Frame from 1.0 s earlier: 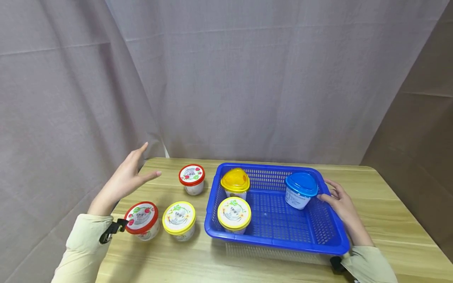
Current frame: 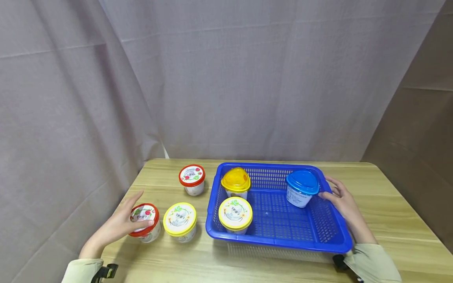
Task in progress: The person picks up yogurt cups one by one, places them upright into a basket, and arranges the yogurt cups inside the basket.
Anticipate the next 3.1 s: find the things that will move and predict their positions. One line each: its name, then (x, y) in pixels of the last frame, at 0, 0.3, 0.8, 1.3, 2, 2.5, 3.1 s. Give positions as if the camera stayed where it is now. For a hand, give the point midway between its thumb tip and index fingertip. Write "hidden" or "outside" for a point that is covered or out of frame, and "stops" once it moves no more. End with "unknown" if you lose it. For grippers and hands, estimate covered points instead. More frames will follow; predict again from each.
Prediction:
yogurt cup with red-rimmed lid: (144, 222) (144, 222) (145, 222) (145, 221) (145, 198) (168, 175) (201, 155)
left hand: (157, 206) (157, 212) (157, 213) (157, 211) (157, 189) (180, 166) (214, 148)

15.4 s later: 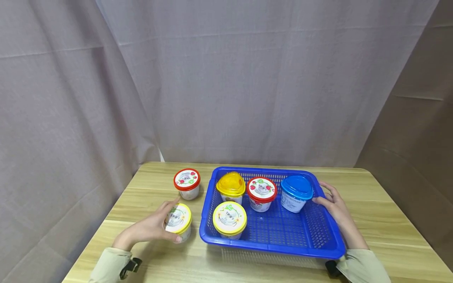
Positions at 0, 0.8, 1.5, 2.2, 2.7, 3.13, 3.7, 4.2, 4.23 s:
yogurt cup with yellow-rimmed lid: (177, 222) (178, 209) (181, 198) (182, 187) (183, 186) (184, 184) (197, 176) (212, 171) (214, 171)
left hand: (189, 216) (190, 203) (193, 193) (194, 182) (193, 180) (195, 177) (208, 170) (222, 165) (222, 165)

